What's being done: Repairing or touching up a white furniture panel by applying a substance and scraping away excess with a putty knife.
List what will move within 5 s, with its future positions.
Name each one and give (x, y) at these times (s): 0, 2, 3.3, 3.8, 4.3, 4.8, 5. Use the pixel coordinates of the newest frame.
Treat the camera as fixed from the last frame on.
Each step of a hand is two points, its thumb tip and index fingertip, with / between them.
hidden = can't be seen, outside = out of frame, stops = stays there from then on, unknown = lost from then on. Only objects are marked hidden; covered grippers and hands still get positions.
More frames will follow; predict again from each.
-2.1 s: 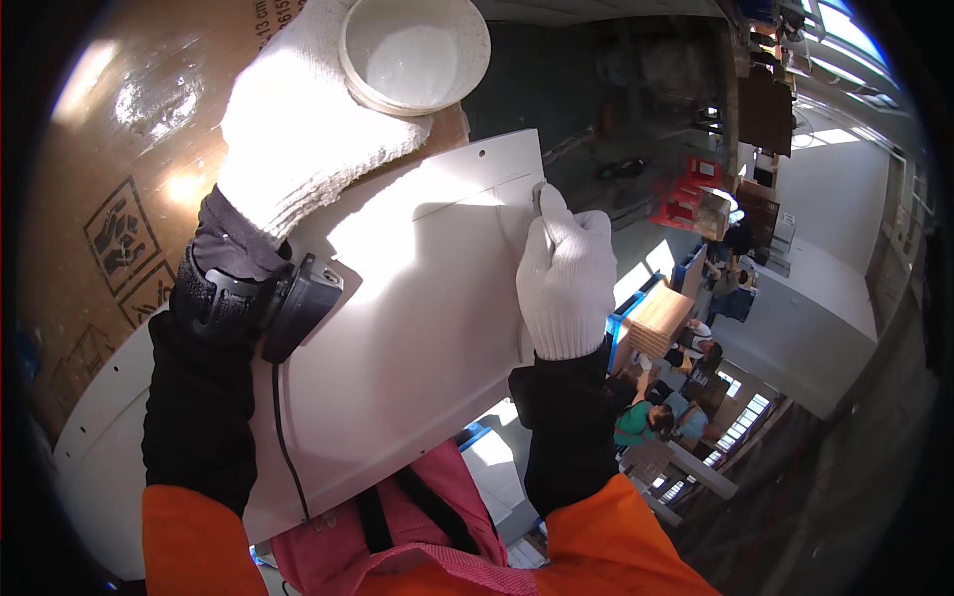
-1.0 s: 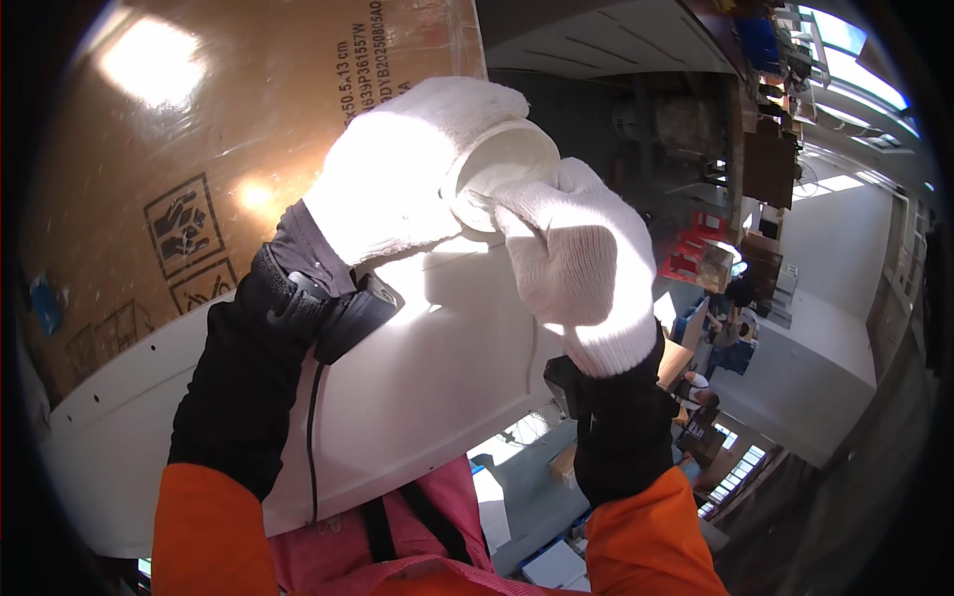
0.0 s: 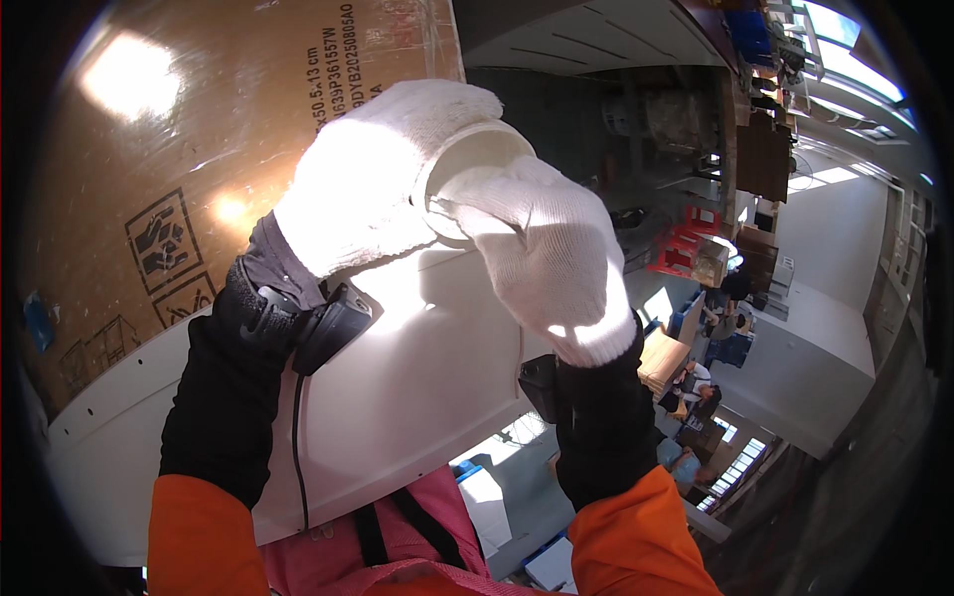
white plastic putty tub: (467, 167) (439, 113) stops
small metal putty knife: (449, 207) (542, 240) (526, 244) (533, 240) (537, 249) (514, 245) (516, 256)
left hand: (428, 214)/(415, 163) (434, 155)/(427, 51) (449, 153)/(411, 72) (447, 154)/(414, 72) (449, 164)/(414, 69) (437, 167)/(420, 66) (416, 155)/(407, 65)
right hand: (482, 222)/(467, 203) (542, 271)/(549, 239) (528, 278)/(537, 247) (527, 269)/(538, 245) (533, 285)/(545, 250) (507, 273)/(524, 241) (520, 284)/(533, 252)

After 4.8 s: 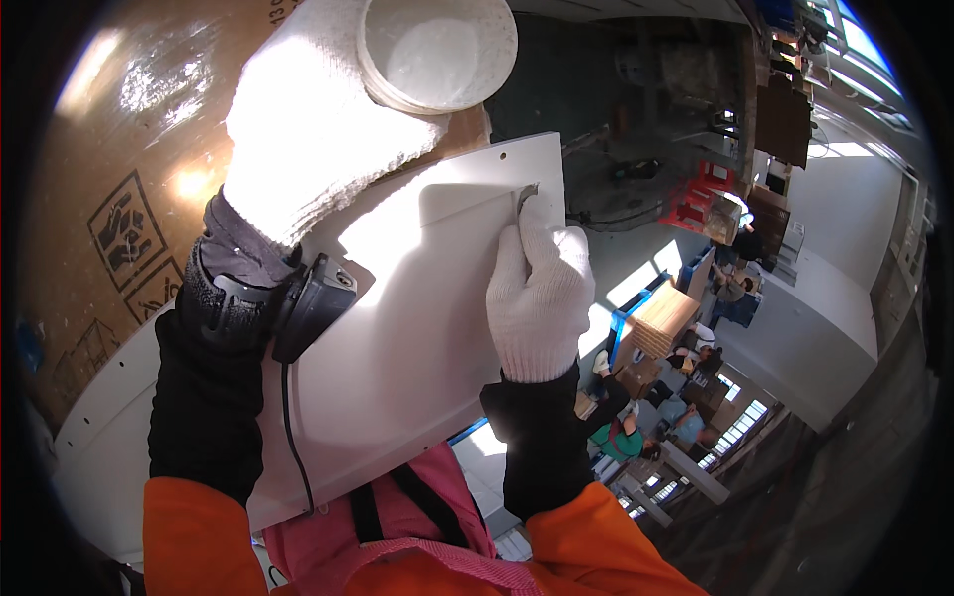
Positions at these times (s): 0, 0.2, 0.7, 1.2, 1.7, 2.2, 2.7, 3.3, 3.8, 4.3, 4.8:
small metal putty knife: (526, 198) (528, 211) (567, 194) (559, 205) (532, 204) (525, 198) (520, 212) (518, 197) (524, 199) (536, 198) (551, 209)
left hand: (432, 109)/outside (407, 97)/outside (466, 112)/outside (483, 110)/outside (458, 108)/outside (462, 116)/outside (453, 109)/outside (425, 113)/(398, 21) (444, 99)/outside (453, 98)/outside (478, 113)/outside
right hand: (517, 230)/(537, 194) (532, 243)/(548, 207) (551, 229)/(572, 190) (549, 248)/(567, 206) (536, 243)/(544, 228) (524, 235)/(538, 201) (522, 247)/(534, 223) (514, 239)/(522, 206) (521, 241)/(533, 198) (534, 239)/(543, 223) (547, 248)/(557, 216)

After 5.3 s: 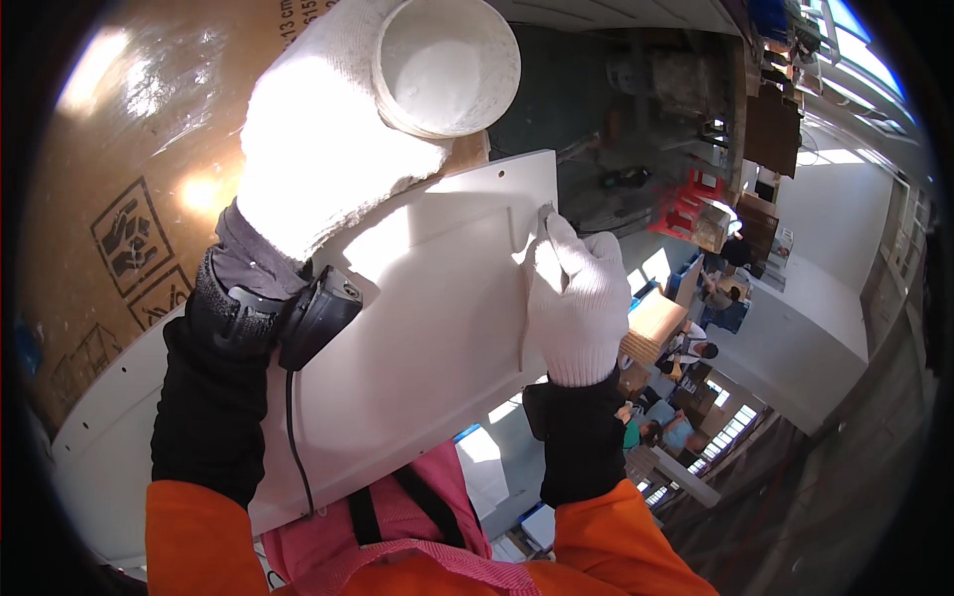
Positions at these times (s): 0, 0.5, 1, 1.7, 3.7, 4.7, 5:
white plastic putty tub: (446, 69) (443, 68) (447, 68) (452, 68) hidden (285, 0) (266, 19)
small metal putty knife: (544, 218) (553, 210) (560, 217) (564, 215) (555, 211) (498, 193) (154, 228)
left hand: (472, 118)/outside (446, 112)/outside unknown
right hand: (537, 257)/(556, 207) (543, 253)/(564, 208) (550, 252)/(566, 208) (545, 254)/(563, 217) (544, 249)/(559, 207) (479, 282)/(502, 213) (160, 303)/(144, 211)

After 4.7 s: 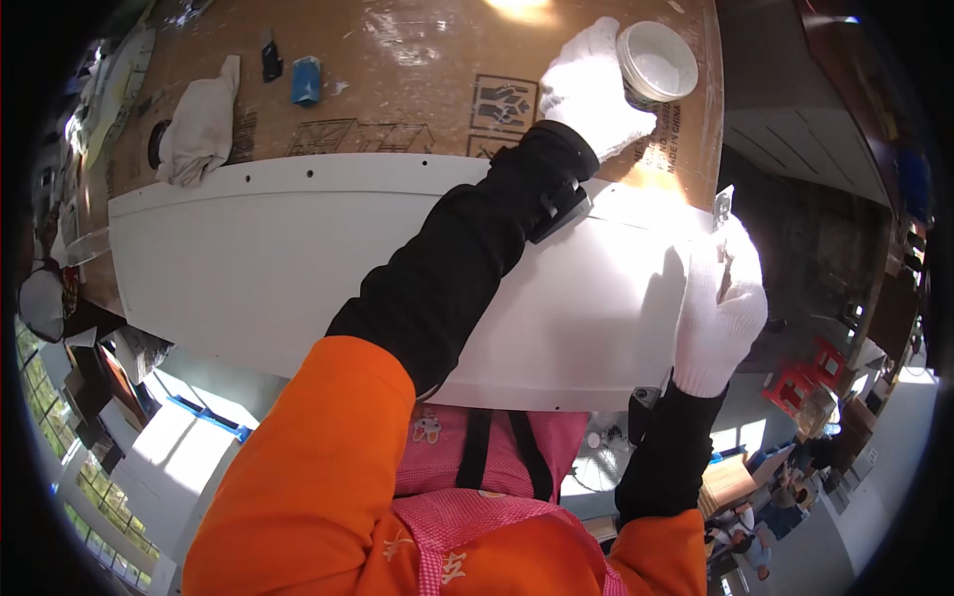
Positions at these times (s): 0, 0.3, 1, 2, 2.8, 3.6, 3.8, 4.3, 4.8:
small metal putty knife: (723, 209) (547, 109) (490, 60) stops
off-white wiping cloth: (198, 128) (198, 128) (379, 284) (727, 256) (730, 284) (725, 261) (740, 256) stops
left hand: (647, 115)/(617, 37) (408, 135)/(369, 104) (391, 308)/(359, 253) (441, 206)/(473, 158) (434, 201)/(464, 156) stops
right hand: (703, 246)/(719, 224) (549, 138)/(557, 96) (380, 335)/(397, 241) (731, 223)/(736, 222) (721, 274)/(730, 262) (712, 245)/(719, 240) (725, 246)/(734, 244) (725, 243)/(734, 237) (736, 222)/(743, 218)

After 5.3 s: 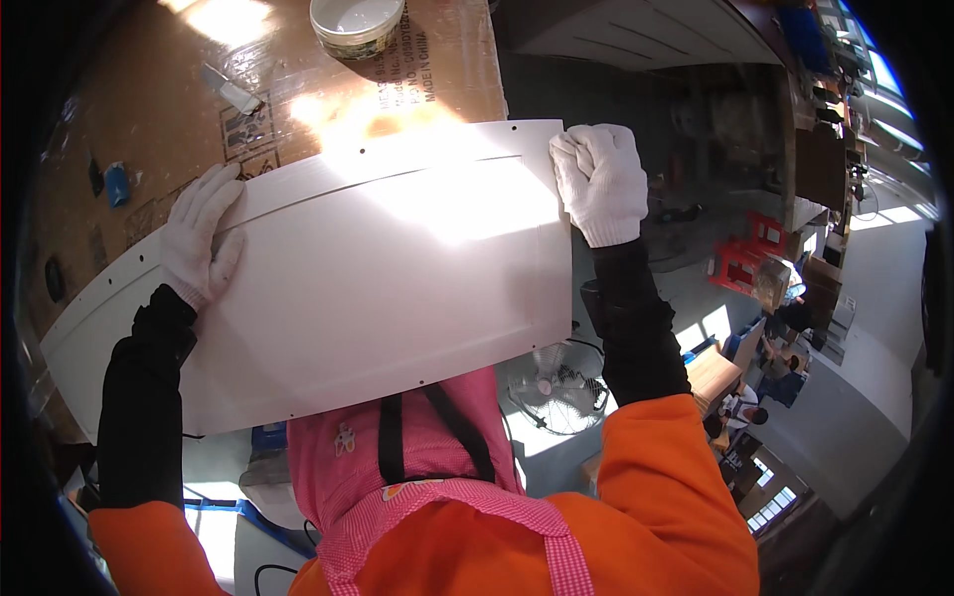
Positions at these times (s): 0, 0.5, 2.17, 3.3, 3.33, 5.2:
small metal putty knife: (231, 91) (231, 91) (231, 91) (231, 91) (231, 91) (409, 320)
off-white wiping cloth: (565, 164) (595, 189) (591, 358) (401, 451) (402, 446) (109, 137)
right hand: (561, 145)/(573, 140) (590, 174)/(601, 175) (590, 347)/(593, 339) (382, 431)/(377, 416) (388, 410)/(381, 395) (397, 341)/(394, 334)

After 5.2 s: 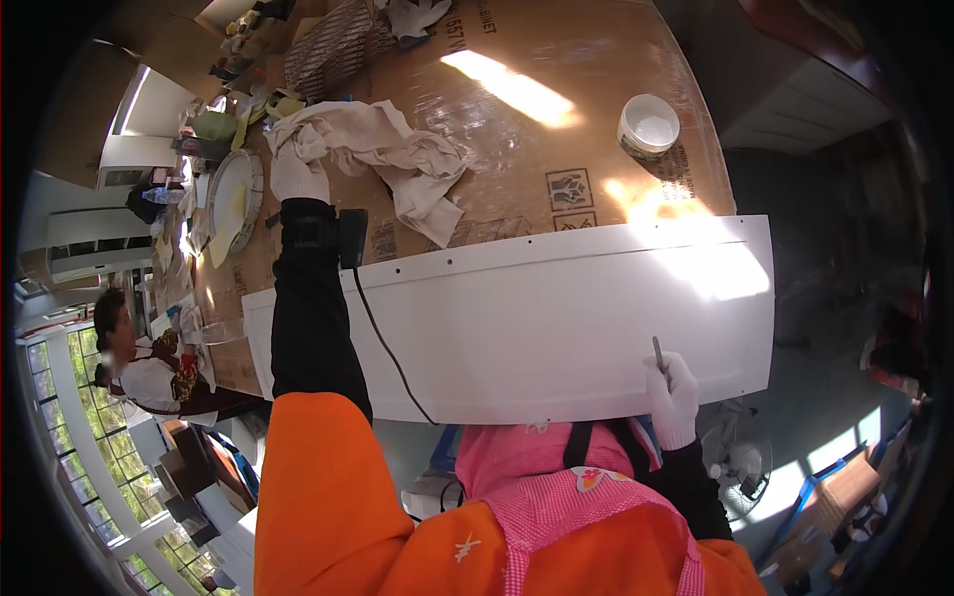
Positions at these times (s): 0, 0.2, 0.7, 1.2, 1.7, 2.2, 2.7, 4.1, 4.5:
white plastic putty tub: (648, 127) (648, 127) (648, 127) (648, 127) (648, 127) (657, 125) (557, 77) (541, 99) (541, 99)
small metal putty knife: (659, 356) (656, 346) (656, 338) (644, 363) (681, 381) (692, 403) (696, 423) (756, 385) (758, 372)
off-white wiping cloth: (391, 156) (402, 157) (401, 120) stops
round black lid: (298, 250) (298, 250) (298, 250) (292, 246) (594, 85) (667, 120) (567, 74) (530, 79) (530, 79)
left hand: (286, 137)/(287, 128) (366, 153)/(339, 142) (382, 165)/(371, 149) (293, 228)/(279, 241) (603, 76)/(591, 83) (670, 143)/(668, 79) (576, 94)/(570, 53) (553, 223)/(558, 176) (545, 222)/(549, 174)
right hand: (652, 367)/(649, 363) (647, 357)/(643, 356) (643, 353)/(641, 355) (631, 366)/(630, 359) (675, 388)/(674, 376) (688, 404)/(690, 393) (698, 415)/(699, 406) (754, 394)/(762, 378) (759, 381)/(769, 370)

